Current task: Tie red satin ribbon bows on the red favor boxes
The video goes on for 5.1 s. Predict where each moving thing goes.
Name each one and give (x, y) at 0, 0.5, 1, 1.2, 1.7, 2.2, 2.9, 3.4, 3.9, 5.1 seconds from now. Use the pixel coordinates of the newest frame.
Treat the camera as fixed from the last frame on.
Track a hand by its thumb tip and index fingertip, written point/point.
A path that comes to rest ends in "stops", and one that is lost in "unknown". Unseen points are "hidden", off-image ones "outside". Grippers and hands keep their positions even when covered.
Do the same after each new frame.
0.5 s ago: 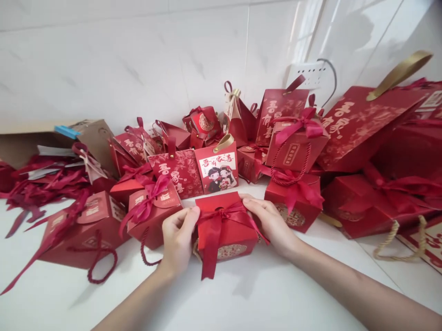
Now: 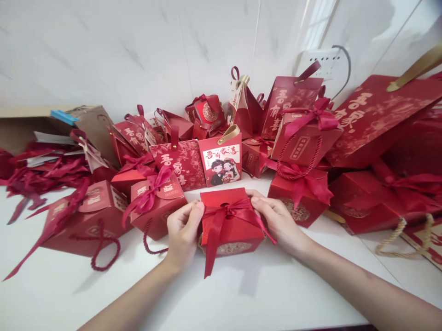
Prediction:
red favor box with gold rope handles and satin bow: (231, 222) (228, 221) (232, 206) (232, 207) (233, 218) (233, 219) (239, 231) (232, 220) (233, 224) (310, 218)
left hand: (202, 204)/(193, 229) (198, 199)/(196, 221) (204, 205)/(200, 208) (214, 221)/(209, 226) (230, 254)/(236, 261) (231, 263)/(237, 270) (239, 280)/(240, 303) (230, 258)/(235, 264) (232, 264)/(238, 272) (214, 228)/(214, 228)
right hand: (249, 199)/(259, 222) (238, 245)/(238, 182) (242, 238)/(250, 177) (240, 234)/(251, 176) (241, 240)/(257, 185) (241, 241)/(258, 188) (250, 246)/(273, 196) (239, 248)/(259, 186) (240, 253)/(259, 188) (405, 296)/(302, 189)

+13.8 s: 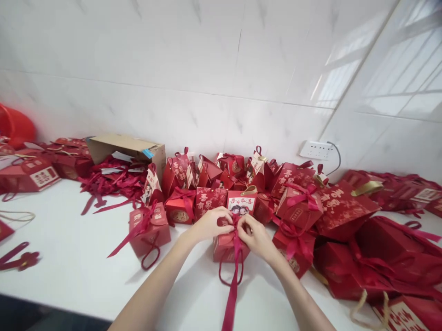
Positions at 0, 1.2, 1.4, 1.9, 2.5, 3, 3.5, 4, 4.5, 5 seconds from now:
red favor box with red cord handles and satin ribbon: (230, 242) (229, 244) (230, 242) (229, 239) (228, 237) (226, 240) (225, 243) (225, 235) (225, 234) (228, 237)
left hand: (231, 226)/(231, 226) (234, 225)/(232, 225) (230, 218)/(229, 220) (226, 212)/(229, 218) (225, 216)/(224, 217) (198, 200)/(203, 203) (205, 183)/(209, 188) (234, 189)/(234, 190) (240, 173)/(242, 183) (246, 173)/(246, 181)
right hand: (238, 225)/(238, 230) (241, 232)/(240, 231) (249, 236)/(251, 237) (247, 227)/(249, 231) (249, 225)/(256, 233) (272, 221)/(266, 225) (272, 199)/(265, 202) (249, 189)/(243, 191) (252, 185)/(258, 192) (253, 186)/(255, 191)

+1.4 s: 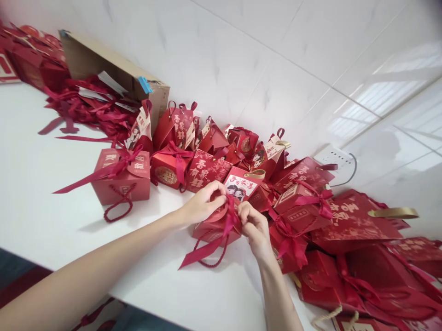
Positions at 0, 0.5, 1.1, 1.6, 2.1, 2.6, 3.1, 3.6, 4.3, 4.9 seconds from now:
red favor box with red cord handles and satin ribbon: (218, 223) (217, 220) (218, 218) (214, 219) (215, 224) (225, 216) (227, 215) (230, 220) (240, 226) (241, 231)
left hand: (225, 197)/(224, 199) (223, 189)/(224, 197) (221, 193)/(219, 193) (193, 165)/(197, 171) (211, 143)/(214, 152) (257, 159)/(253, 162) (278, 137)/(271, 155) (290, 139)/(280, 152) (304, 162)/(287, 163) (319, 172)/(303, 184)
right hand: (241, 223)/(244, 225) (243, 213)/(243, 218) (247, 212)/(250, 222) (280, 216)/(267, 218) (292, 191)/(277, 192) (280, 166)/(265, 167) (288, 161)/(285, 174) (289, 162)/(282, 172) (294, 176)/(296, 182) (299, 168)/(304, 174)

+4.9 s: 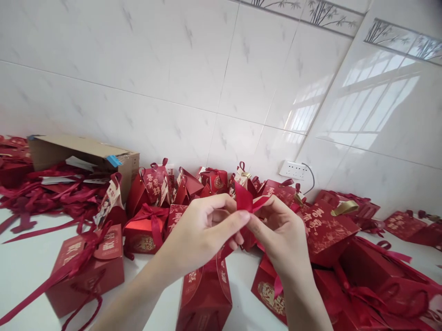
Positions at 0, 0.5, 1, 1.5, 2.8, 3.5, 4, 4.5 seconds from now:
red favor box with red cord handles and satin ribbon: (205, 294) (203, 291) (204, 292) (204, 294) (211, 295) (212, 303) outside outside
left hand: (250, 215)/(247, 225) (230, 190)/(229, 203) (234, 202)/(232, 218) (233, 205)/(229, 221) (128, 272)/(128, 278) (196, 283)/(181, 304) (189, 330)/outside outside
right hand: (242, 212)/(250, 213) (238, 224)/(236, 223) (230, 225)/(235, 217) (231, 217)/(226, 207) (300, 286)/(306, 271) (230, 286)/(238, 295) outside outside

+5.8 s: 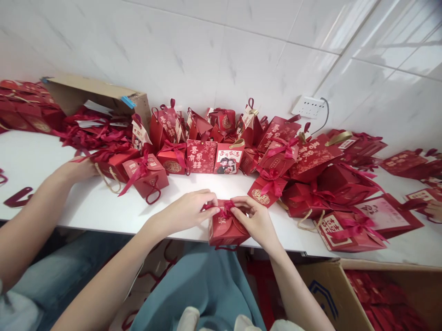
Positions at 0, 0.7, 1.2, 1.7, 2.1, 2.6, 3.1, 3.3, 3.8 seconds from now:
left hand: (218, 208)/(214, 214) (231, 199)/(237, 204) (226, 203)/(227, 206) (232, 212)/(235, 214) (231, 205)/(231, 217) (231, 204)/(231, 218) (219, 205)/(221, 214) (212, 211)/(215, 216) (216, 223)/(216, 230)
right hand: (232, 208)/(230, 202) (229, 209)/(234, 204) (234, 207)/(241, 207) (236, 207)/(239, 208) (235, 207)/(238, 208) (236, 219)/(234, 217) (243, 221)/(235, 218) (252, 224)/(242, 222) (243, 223)/(247, 239)

